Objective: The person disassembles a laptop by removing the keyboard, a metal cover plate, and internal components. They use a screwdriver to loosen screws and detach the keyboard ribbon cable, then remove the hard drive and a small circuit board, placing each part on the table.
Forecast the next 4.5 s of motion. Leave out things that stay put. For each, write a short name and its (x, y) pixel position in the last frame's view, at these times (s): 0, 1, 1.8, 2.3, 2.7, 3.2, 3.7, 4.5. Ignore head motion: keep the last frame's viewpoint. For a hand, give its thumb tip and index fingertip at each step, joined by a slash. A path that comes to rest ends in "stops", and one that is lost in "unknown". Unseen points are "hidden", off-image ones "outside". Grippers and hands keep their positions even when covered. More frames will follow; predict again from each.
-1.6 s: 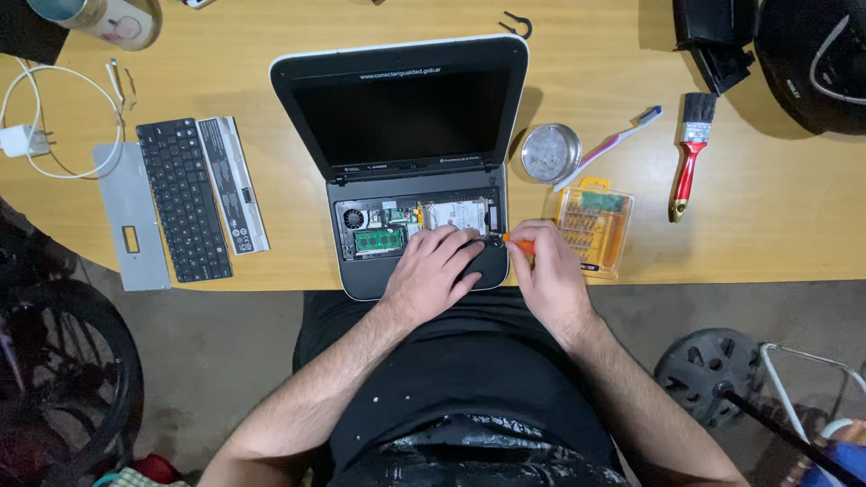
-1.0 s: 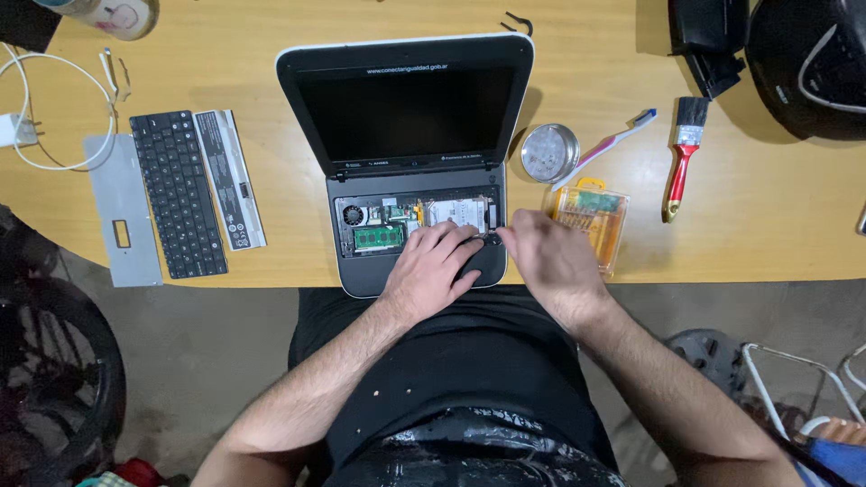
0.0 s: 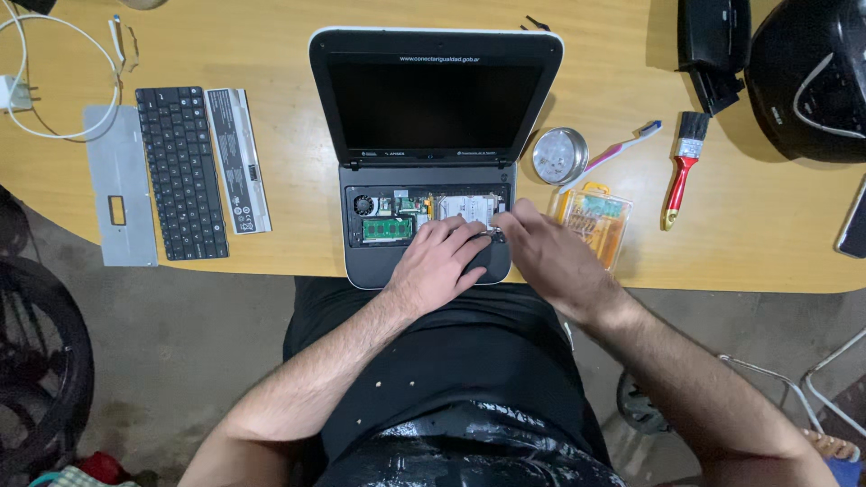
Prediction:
orange-handled precision screwdriver: (497, 230) hidden (499, 227) (498, 230) (498, 231) (502, 232) (539, 252) (541, 260)
left hand: (483, 268)/(485, 240) (482, 268)/(484, 240) (483, 268)/(484, 240) (482, 267)/(484, 239) (483, 267)/(484, 239) (482, 266)/(484, 240) (487, 258)/(487, 232) (488, 244)/(489, 242)
right hand: (506, 242)/(505, 228) (519, 236)/(521, 229) (521, 240)/(514, 233) (499, 242)/(499, 228) (503, 244)/(508, 228) (508, 241)/(507, 221) (535, 250)/(545, 235) (533, 258)/(540, 254)

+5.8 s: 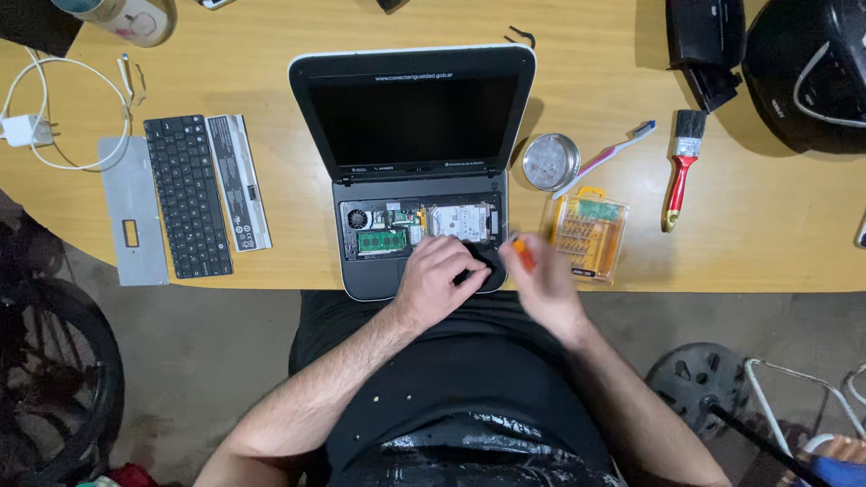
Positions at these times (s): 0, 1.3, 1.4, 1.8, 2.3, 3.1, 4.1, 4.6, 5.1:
orange-handled precision screwdriver: (522, 252) (539, 270) (520, 269) (494, 259) (458, 253) (447, 254) (434, 249) (427, 247) (426, 248)
left hand: (485, 265)/(480, 269) (425, 266)/(402, 285) (414, 258)/(390, 278) (420, 253)/(409, 239) (418, 257)/(412, 253) (418, 261)/(402, 259) (418, 261)/(413, 250) stops
right hand: (505, 248)/(512, 255) (529, 266)/(519, 281) (525, 271)/(517, 282) (489, 264)/(490, 240) (450, 258)/(452, 249) (438, 258)/(437, 249) (420, 262)/(435, 264) (422, 262)/(436, 246) (427, 257)/(434, 241)

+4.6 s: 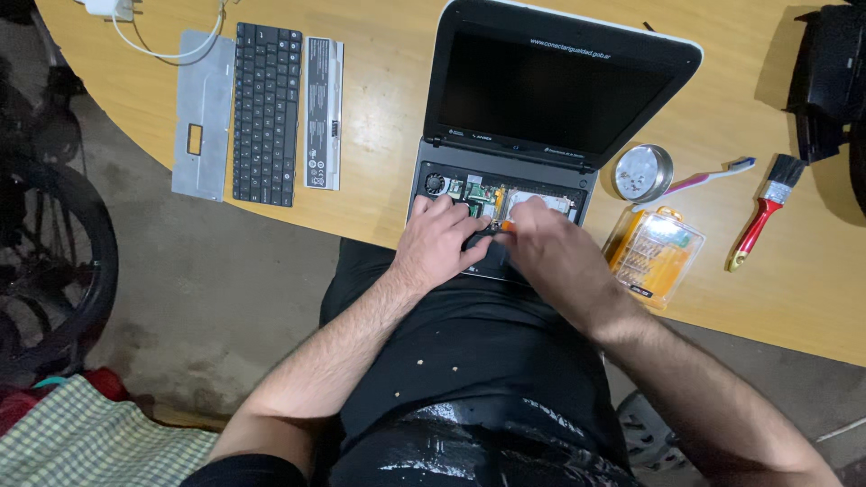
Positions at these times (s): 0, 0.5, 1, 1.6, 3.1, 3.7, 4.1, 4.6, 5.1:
orange-handled precision screwdriver: (507, 226) (502, 227) (505, 226) (509, 226) (525, 236) (507, 226) (500, 225) (490, 225) (531, 229)
right hand: (498, 240)/(517, 227) (501, 236)/(511, 222) (500, 232)/(503, 220) (504, 231)/(511, 209) (522, 244)/(517, 223) (505, 231)/(508, 221) (501, 224)/(508, 215) (486, 231)/(487, 209) (527, 238)/(525, 219)

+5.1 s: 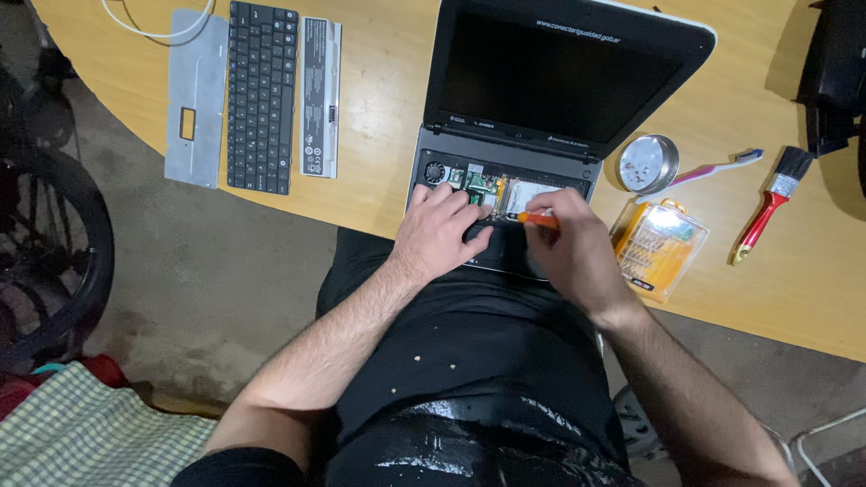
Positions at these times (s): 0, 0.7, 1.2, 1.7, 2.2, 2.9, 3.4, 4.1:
orange-handled precision screwdriver: (533, 219) (553, 242) (560, 260) (586, 262) (667, 203) (658, 215) (545, 239) (506, 222)
left hand: (490, 226)/(481, 218) (505, 228)/(512, 216) (519, 229)/(521, 222) (559, 247)/(552, 250) (550, 260)/(538, 258) (537, 271)/(513, 268) (487, 205)/(494, 197) (488, 203)/(489, 204)
right hand: (529, 228)/(527, 209) (539, 247)/(562, 228) (548, 261)/(562, 227) (551, 252)/(554, 245) (641, 189)/(643, 188) (639, 213)/(616, 203) (514, 235)/(517, 231) (501, 224)/(501, 211)

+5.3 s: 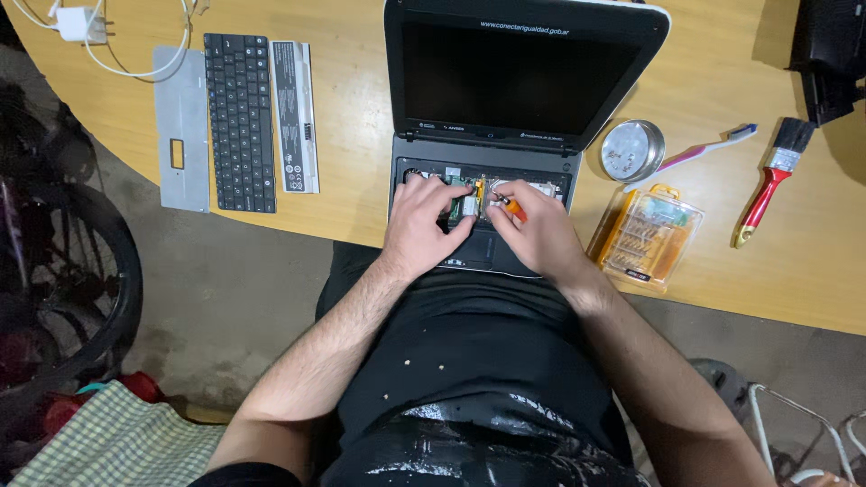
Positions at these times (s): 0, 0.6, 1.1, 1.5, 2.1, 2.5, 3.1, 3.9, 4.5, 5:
orange-handled precision screwdriver: (514, 208) (502, 208) (499, 201) (503, 201) (523, 223) (530, 233) (559, 261) (574, 304) (571, 298) (568, 292)
small green circuit board with white label: (470, 206) (470, 206) (470, 206) (475, 206) (491, 215) (496, 230) (512, 264) (522, 297) stops
left hand: (469, 218)/(471, 193) (464, 219)/(458, 180) (466, 220)/(459, 184) (467, 219)/(458, 185) (484, 226)/(482, 218) (487, 238)/(486, 238) (511, 282)/(512, 240) (521, 323)/(520, 280) (517, 316)/(516, 278) (515, 300)/(515, 302)
right hand: (489, 209)/(490, 197) (479, 209)/(483, 204) (480, 203)/(486, 212) (485, 207)/(491, 217) (498, 216)/(495, 235) (511, 223)/(501, 228) (524, 258)/(520, 266) (529, 309)/(539, 275) (528, 307)/(538, 272) (528, 297)/(535, 293)

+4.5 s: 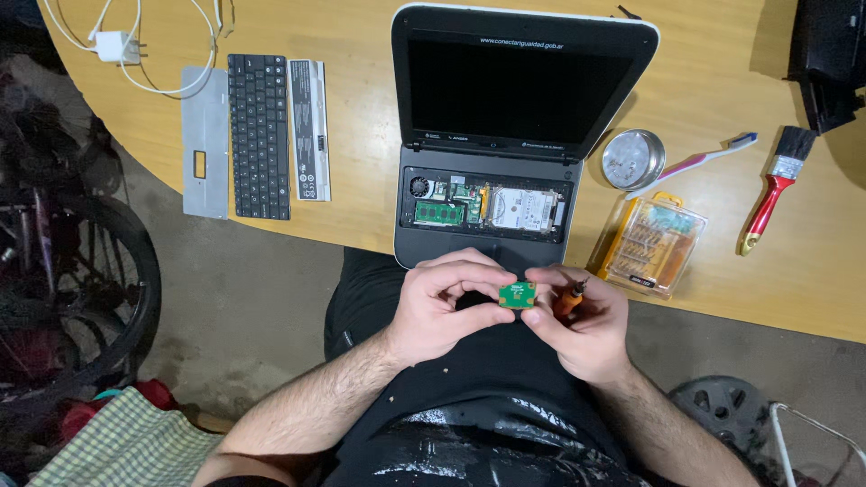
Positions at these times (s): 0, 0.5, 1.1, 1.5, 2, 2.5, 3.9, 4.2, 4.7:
orange-handled precision screwdriver: (568, 300) (564, 294) (562, 296) (559, 288) (521, 266) (489, 245) (472, 252) (472, 249) (530, 245)
small green circuit board with white label: (517, 295) (516, 293) (517, 301) (516, 297) (471, 273) (337, 211) (260, 145) (264, 148) (258, 145)
left hand: (512, 314)/(511, 278) (511, 299)/(512, 301) (504, 295)/(510, 311) (506, 303)/(504, 311) (471, 280)/(470, 279) (340, 214)/(338, 214) (258, 146)/(261, 153) (263, 150)/(260, 157) (430, 220)/(412, 232)
right hand: (527, 309)/(536, 275) (526, 299)/(532, 295) (527, 303)/(538, 306) (527, 295)/(531, 299) (495, 264)/(489, 270) (488, 238)/(469, 267) (476, 246)/(458, 274) (470, 248)/(454, 273) (526, 259)/(528, 223)

